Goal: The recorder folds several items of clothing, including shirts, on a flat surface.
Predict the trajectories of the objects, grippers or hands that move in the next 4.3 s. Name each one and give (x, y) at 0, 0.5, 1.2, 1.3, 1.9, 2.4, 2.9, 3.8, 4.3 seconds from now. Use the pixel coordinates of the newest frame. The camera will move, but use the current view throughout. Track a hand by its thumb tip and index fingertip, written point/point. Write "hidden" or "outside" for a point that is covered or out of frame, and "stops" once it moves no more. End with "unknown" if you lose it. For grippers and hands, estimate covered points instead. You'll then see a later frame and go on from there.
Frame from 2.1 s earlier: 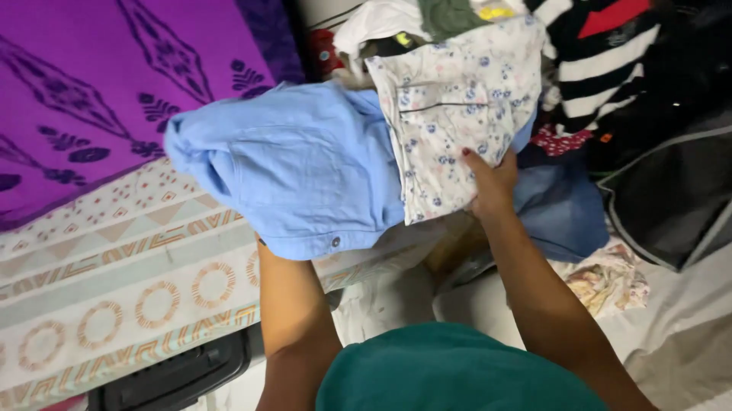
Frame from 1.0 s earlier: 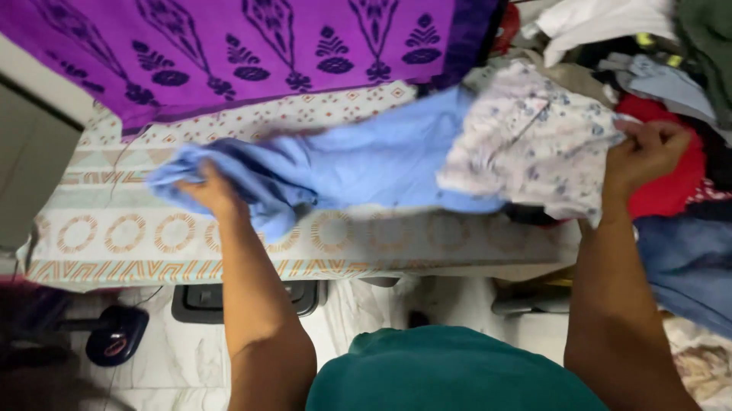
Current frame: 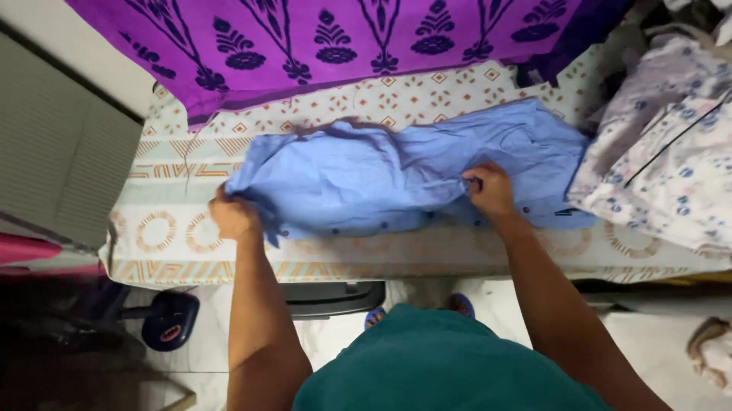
light blue button-up shirt: (412, 174) (395, 184) (365, 150) (364, 149) (382, 161) (396, 182) (399, 174) (394, 199) (395, 179)
left hand: (237, 197)/(232, 183) (233, 205)/(204, 193) (167, 166)/(166, 161) (156, 179)/(155, 172) (230, 175)/(222, 165) (269, 219)/(251, 208) (266, 224)/(259, 211) (262, 276)/(256, 264) (254, 202)/(246, 196)
right hand: (476, 180)/(467, 175) (487, 151)/(500, 141) (539, 84)/(555, 78) (543, 90)/(564, 79) (536, 137)/(532, 125) (558, 190)/(562, 177) (598, 185)/(604, 183) (539, 251)/(540, 243) (541, 205)/(546, 196)

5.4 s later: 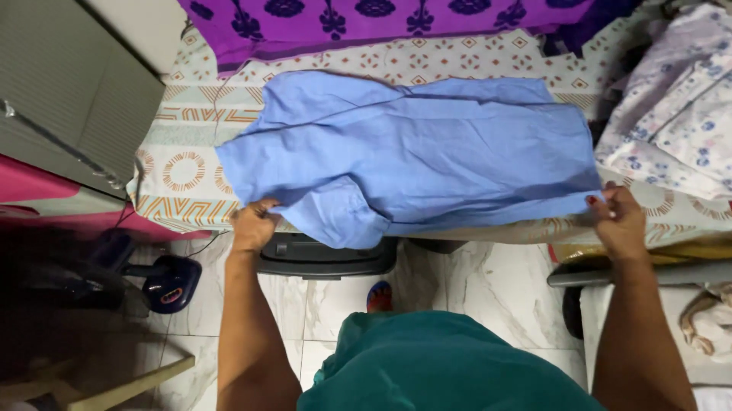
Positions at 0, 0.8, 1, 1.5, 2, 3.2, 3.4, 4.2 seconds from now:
light blue button-up shirt: (417, 154) (411, 155) (416, 161) (432, 174) (419, 172) stops
left hand: (274, 215)/(279, 199) (262, 212)/(239, 178) (257, 212)/(253, 187) (273, 206)/(264, 212) (237, 201)/(246, 182) (205, 192)/(193, 189) (233, 188)/(205, 187) (325, 179)/(298, 173)
right hand: (592, 199)/(596, 199) (564, 187)/(575, 173) (586, 197)/(586, 188) (630, 204)/(635, 212) (602, 207)/(620, 202) (604, 217)/(622, 213) (607, 216)/(628, 212) (563, 192)/(574, 173)

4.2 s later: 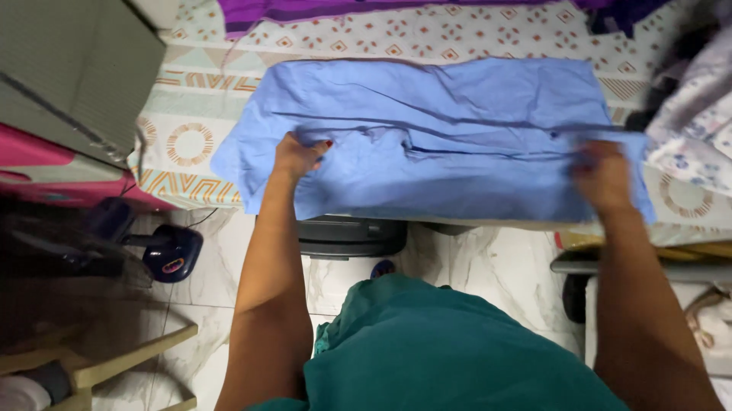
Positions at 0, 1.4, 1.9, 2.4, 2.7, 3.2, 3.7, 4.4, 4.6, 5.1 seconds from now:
light blue button-up shirt: (435, 139) (423, 138) (427, 126) (418, 127) (422, 135) (449, 145) (433, 149) (428, 158) (427, 149) (418, 97)
left hand: (330, 145)/(299, 137) (287, 193)/(245, 174) (255, 177)/(245, 161) (269, 168)/(255, 147) (359, 184)/(349, 155) (357, 190)/(350, 157) (290, 119)/(232, 103) (265, 120)/(254, 124) (261, 102)/(256, 105) (287, 108)/(258, 96)
right hand: (580, 170)/(595, 150) (573, 180)/(609, 143) (543, 219)/(542, 187) (547, 205)/(534, 186) (451, 192)/(454, 163) (545, 186)/(566, 155) (536, 130)/(543, 96) (488, 99)/(491, 95) (504, 77)/(513, 72) (433, 77)/(429, 72)

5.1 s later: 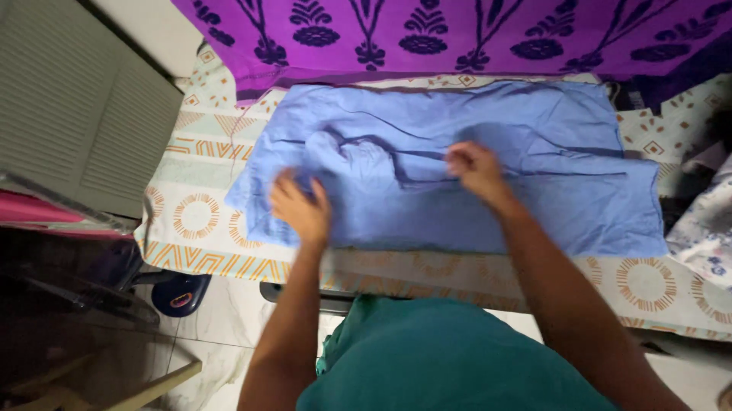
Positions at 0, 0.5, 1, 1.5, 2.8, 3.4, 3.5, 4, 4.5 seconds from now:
light blue button-up shirt: (446, 171) (452, 178) (451, 194) (455, 203) (457, 182) (455, 176) (457, 175) stops
left hand: (317, 179)/(290, 167) (383, 241)/(368, 206) (387, 245)/(372, 206) (373, 229)/(347, 194) (326, 190)/(334, 187) (321, 206)/(332, 185) (321, 199)/(333, 178) (319, 189)/(322, 159) (318, 195)/(327, 163)
right hand: (463, 155)/(459, 149) (375, 171)/(389, 156) (402, 159)/(407, 147) (421, 165)/(432, 151) (403, 234)/(384, 233) (400, 215)/(394, 203) (391, 210)/(392, 195) (408, 199)/(405, 191) (394, 206)/(395, 190)

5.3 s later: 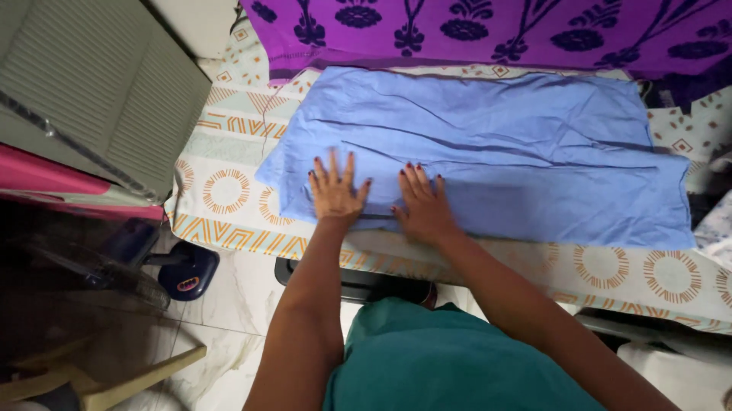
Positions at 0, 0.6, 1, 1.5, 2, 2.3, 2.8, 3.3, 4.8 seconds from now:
light blue button-up shirt: (480, 158) (485, 137) (484, 143) (486, 142) (494, 156) (500, 153) (488, 155) (504, 184) (483, 183)
left hand: (371, 187)/(354, 156) (355, 165)/(337, 137) (356, 165)/(325, 135) (346, 151)/(336, 143) (394, 183)/(384, 153) (396, 198)/(389, 162) (371, 213)/(399, 193) (440, 242)/(437, 208) (366, 126)/(336, 95)
right hand: (394, 210)/(401, 175) (520, 196)/(529, 164) (589, 174)/(585, 141) (583, 172)/(588, 154) (586, 213)/(603, 182) (635, 222)/(667, 207) (635, 219)/(645, 212) (600, 233)/(613, 220) (524, 127)/(521, 95)

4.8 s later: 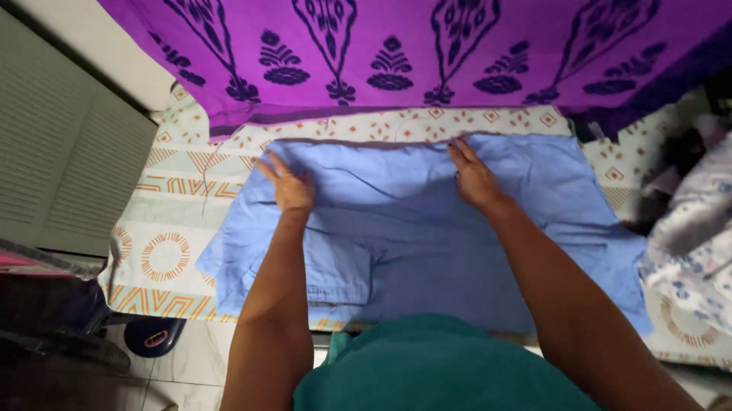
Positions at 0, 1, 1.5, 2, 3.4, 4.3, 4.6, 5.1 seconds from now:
light blue button-up shirt: (423, 228) (430, 224) (424, 231) (424, 234) (424, 249) (435, 245) (438, 250) (424, 252)
left hand: (310, 177)/(279, 150) (269, 194)/(261, 179) (303, 190)/(288, 179) (265, 218)/(265, 208) (297, 241)/(281, 206) (312, 249)/(310, 213) (341, 254)/(333, 223) (267, 195)/(251, 191)
right hand: (457, 174)/(450, 145) (485, 199)/(483, 186) (516, 199)/(506, 186) (565, 250)/(566, 242) (453, 241)/(452, 226) (377, 244)/(367, 214) (356, 256)/(359, 228) (404, 219)/(396, 200)

